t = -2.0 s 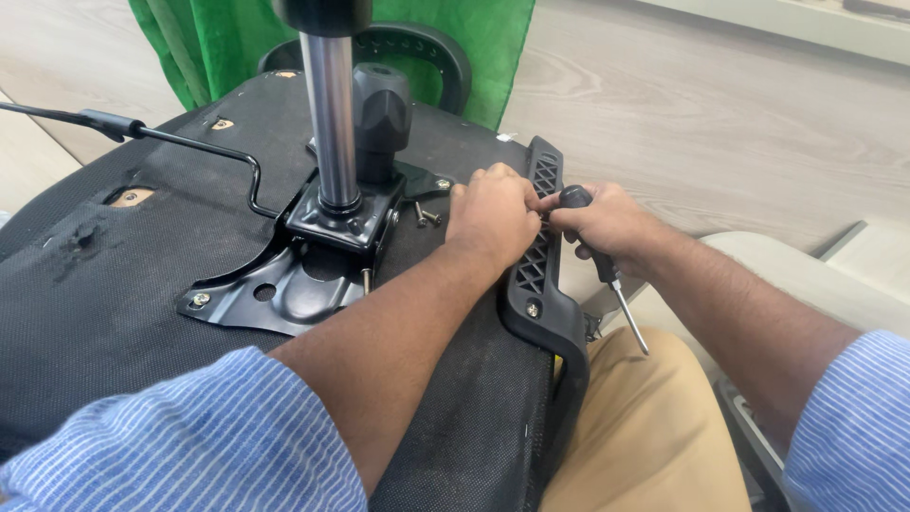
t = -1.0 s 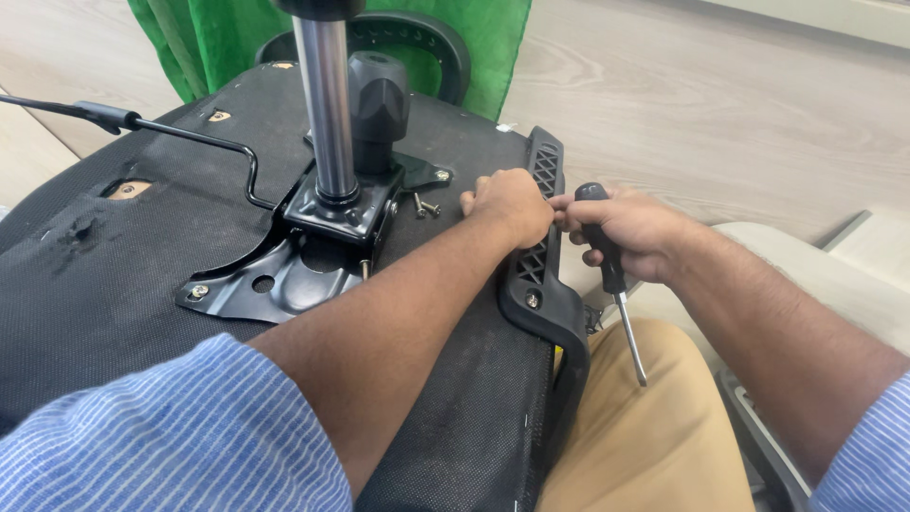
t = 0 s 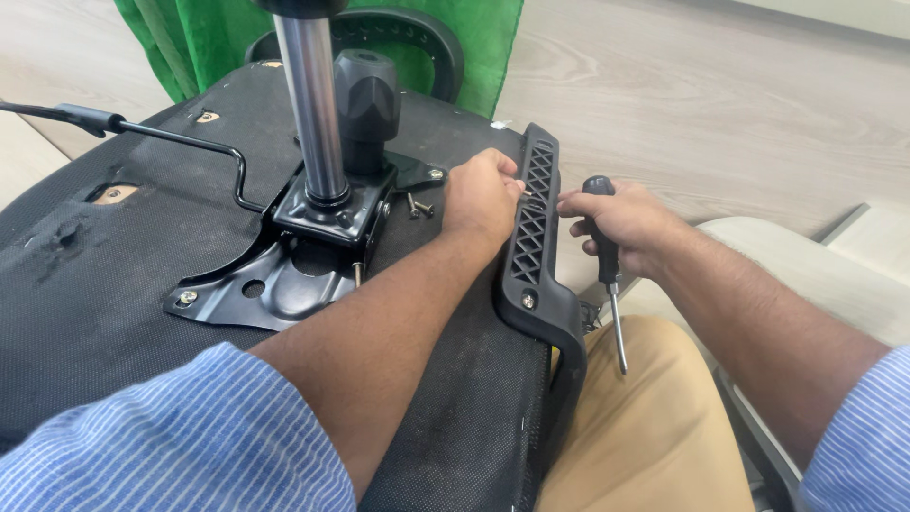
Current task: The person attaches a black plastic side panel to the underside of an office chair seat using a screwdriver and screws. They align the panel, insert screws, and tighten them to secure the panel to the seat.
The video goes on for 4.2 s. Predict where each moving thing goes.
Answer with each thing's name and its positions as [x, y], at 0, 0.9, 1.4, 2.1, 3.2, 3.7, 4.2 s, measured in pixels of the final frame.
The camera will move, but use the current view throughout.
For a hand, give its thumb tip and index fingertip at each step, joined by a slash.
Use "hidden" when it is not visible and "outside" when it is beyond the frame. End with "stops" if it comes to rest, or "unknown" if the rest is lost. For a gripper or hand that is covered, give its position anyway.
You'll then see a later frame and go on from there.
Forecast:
black-handled screwdriver: [609, 269] [604, 284] [612, 263] [619, 263] [611, 248] [650, 186] [656, 160]
left hand: [519, 183]/[510, 171] [526, 189]/[503, 166] [520, 183]/[488, 153] [541, 195]/[550, 175] [541, 211]/[541, 160] [525, 199]/[512, 149] [525, 200]/[514, 149]
right hand: [560, 206]/[559, 205] [571, 232]/[551, 201] [565, 195]/[563, 191] [575, 199]/[572, 196] [578, 174]/[587, 177] [732, 114]/[725, 123] [774, 82]/[750, 102]

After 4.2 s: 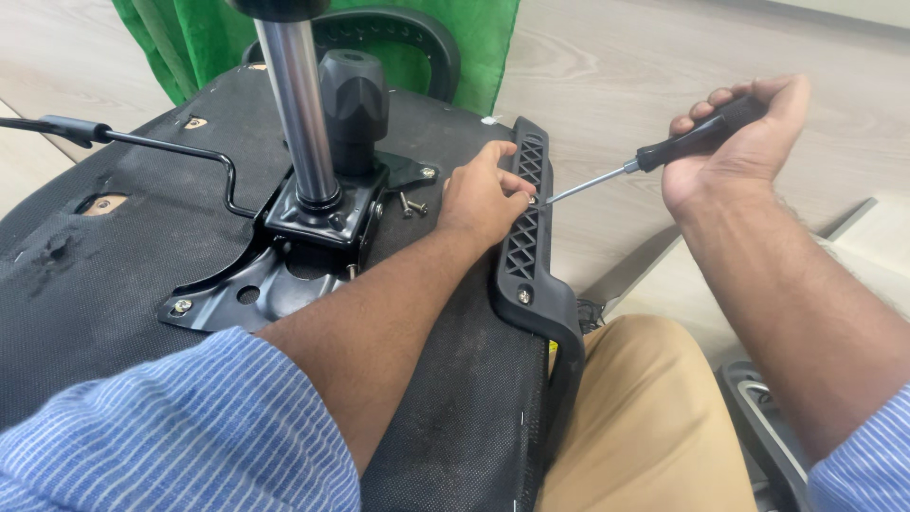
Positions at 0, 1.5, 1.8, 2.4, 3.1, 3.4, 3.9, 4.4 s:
black-handled screwdriver: [654, 155] [625, 139] [617, 139] [610, 140] [608, 135] [601, 129] [578, 114] [580, 118]
left hand: [523, 197]/[511, 146] [534, 206]/[533, 185] [535, 204]/[535, 183] [526, 205]/[528, 167] [525, 204]/[527, 164] [522, 206]/[527, 171] [524, 209]/[524, 170] [536, 208]/[528, 180]
right hand: [773, 74]/[748, 95] [735, 37]/[686, 75] [711, 42]/[667, 78] [690, 40]/[649, 78] [679, 37]/[639, 75] [703, 30]/[635, 71] outside/[605, 35] outside/[603, 32]

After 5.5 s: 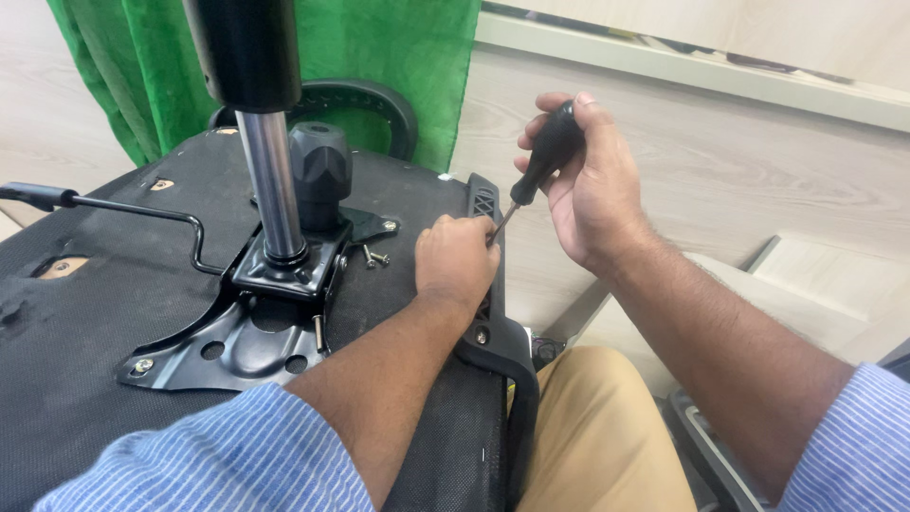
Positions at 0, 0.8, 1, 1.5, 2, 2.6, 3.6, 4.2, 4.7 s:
black-handled screwdriver: [532, 176] [540, 184] [540, 183] [545, 189] [559, 184] [559, 190] [555, 197] stops
left hand: [493, 245]/[492, 235] [492, 244]/[491, 233] [492, 245]/[488, 233] [493, 245]/[488, 234] [479, 238]/[479, 218] [475, 243]/[473, 211] [476, 243]/[475, 208] [475, 243]/[473, 211] [474, 242]/[467, 199]
right hand: [587, 101]/[548, 107] [602, 114]/[566, 126] [604, 112]/[560, 128] [613, 121]/[570, 139] [644, 115]/[598, 131] [648, 131]/[607, 139] [635, 138]/[593, 141] [623, 134]/[581, 135] [625, 128]/[581, 132]

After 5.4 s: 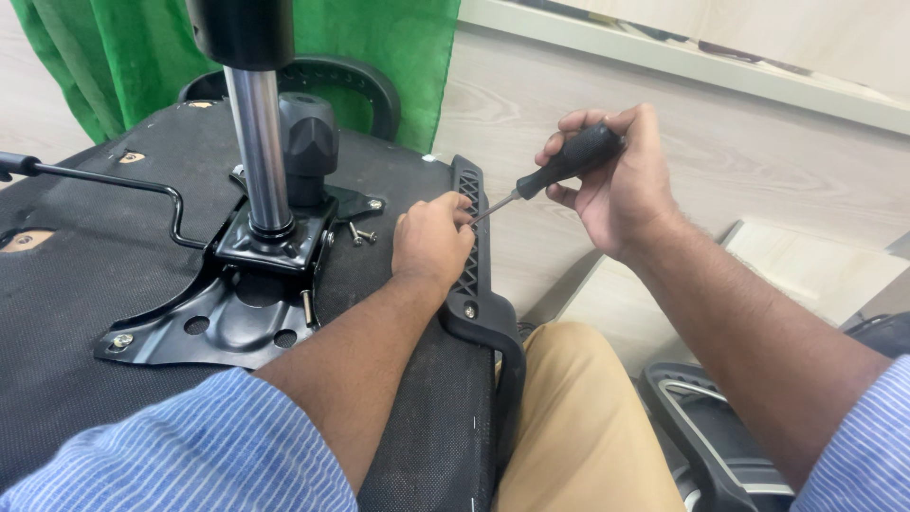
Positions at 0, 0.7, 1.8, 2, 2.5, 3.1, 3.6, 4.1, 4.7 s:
left hand: [465, 230]/[466, 206] [465, 236]/[470, 219] [470, 255]/[456, 229] [470, 255]/[462, 230] [470, 256]/[457, 235] [465, 256]/[450, 239] stops
right hand: [611, 117]/[570, 128] [578, 112]/[555, 133] [573, 127]/[556, 138] [574, 126]/[558, 132] [551, 169]/[555, 139] [545, 168]/[553, 144] [546, 167]/[552, 140] [548, 175]/[552, 140] [561, 178]/[554, 146]

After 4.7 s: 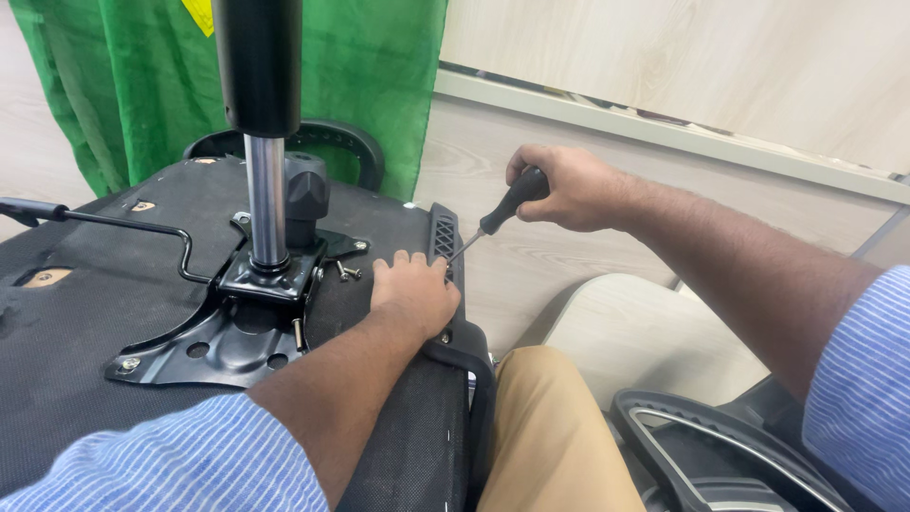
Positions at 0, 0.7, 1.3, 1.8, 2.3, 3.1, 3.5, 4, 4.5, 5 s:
right hand: [525, 212]/[519, 185] [522, 212]/[520, 184] [522, 207]/[517, 181] [522, 208]/[517, 179] [499, 192]/[524, 179] [511, 196]/[521, 170] [508, 205]/[528, 185] [515, 202]/[523, 181] [524, 197]/[536, 181] [531, 196]/[541, 185]

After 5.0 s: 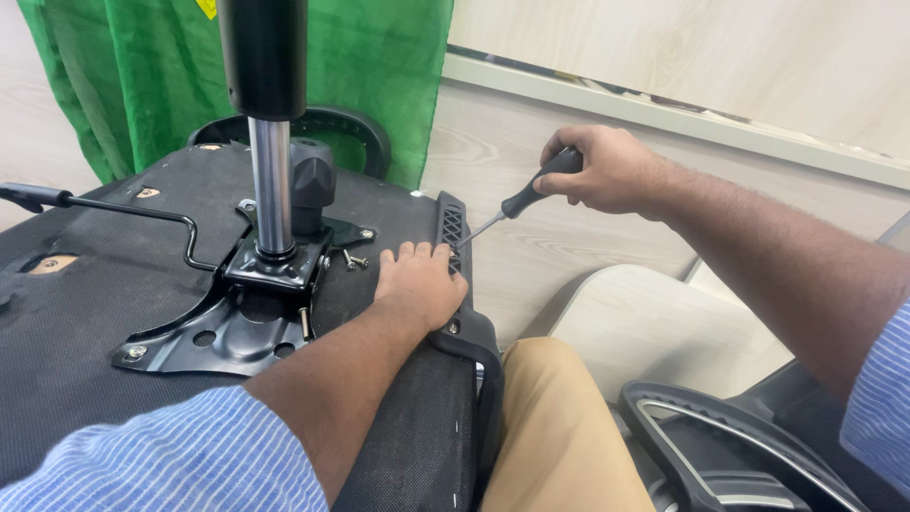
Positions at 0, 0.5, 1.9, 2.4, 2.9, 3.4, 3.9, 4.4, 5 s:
black-handled screwdriver: [518, 203] [520, 200] [512, 206] [508, 199] [499, 194] stops
right hand: [543, 187]/[552, 175] [543, 192]/[545, 171] [533, 188]/[545, 176] [529, 187]/[542, 168] [507, 180]/[520, 160] [520, 186]/[524, 156] [493, 164]/[522, 148] [509, 179]/[512, 154] [514, 173]/[517, 153]

